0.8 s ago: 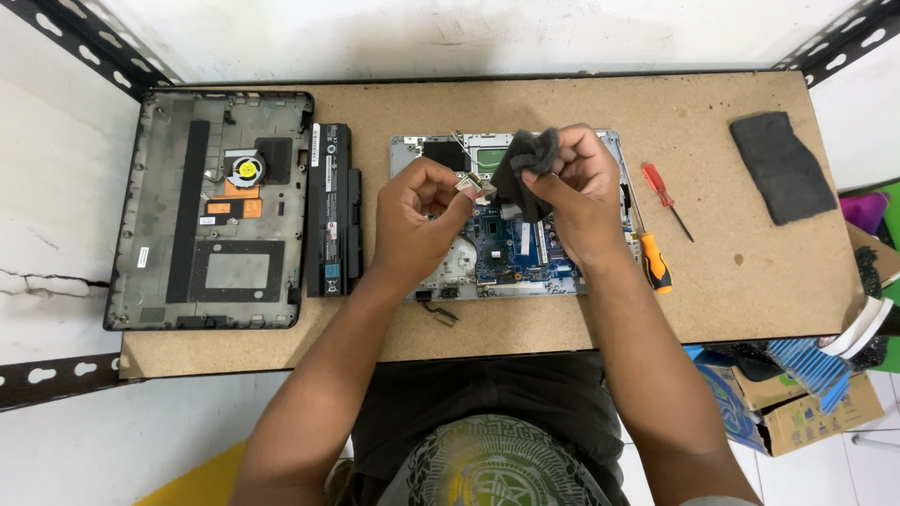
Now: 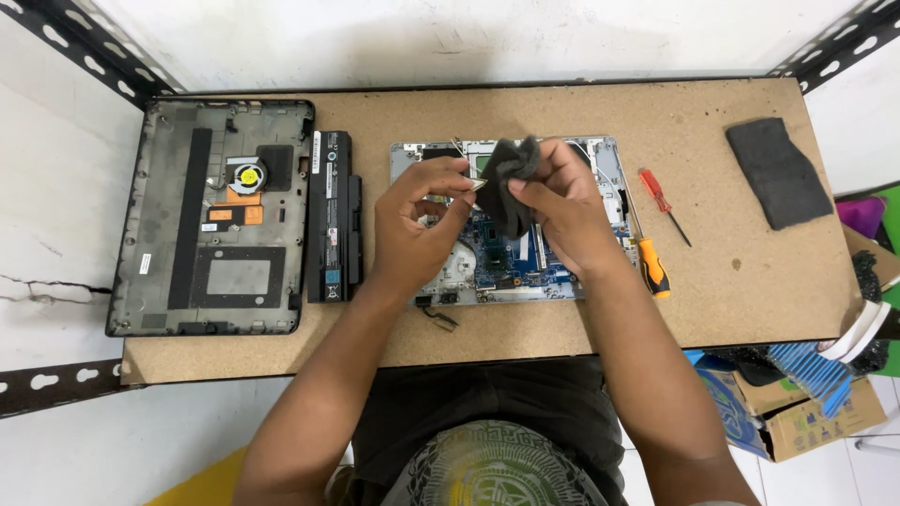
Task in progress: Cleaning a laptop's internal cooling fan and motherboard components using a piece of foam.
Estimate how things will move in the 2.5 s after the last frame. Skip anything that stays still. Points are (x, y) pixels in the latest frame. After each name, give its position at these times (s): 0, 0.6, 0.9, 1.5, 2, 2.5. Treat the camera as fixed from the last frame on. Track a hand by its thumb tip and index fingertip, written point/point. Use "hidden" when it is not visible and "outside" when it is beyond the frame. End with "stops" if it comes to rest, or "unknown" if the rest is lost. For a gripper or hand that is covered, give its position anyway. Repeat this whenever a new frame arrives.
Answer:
crumpled dark gray foam piece: (506, 183) (503, 206) (505, 202) (511, 196) (511, 190) (495, 198)
small wireless card with white label: (474, 186) (474, 196) (481, 205) (485, 198) (479, 199) (475, 215)
left hand: (469, 188)/(467, 179) (481, 207)/(490, 205) (479, 203)/(466, 193) (486, 197)/(480, 198) (474, 200)/(467, 197) (476, 209)/(462, 214)
right hand: (509, 181)/(518, 166) (497, 196)/(503, 181) (496, 198)/(511, 183) (503, 193)/(521, 176) (519, 192)/(524, 174) (492, 207)/(511, 190)

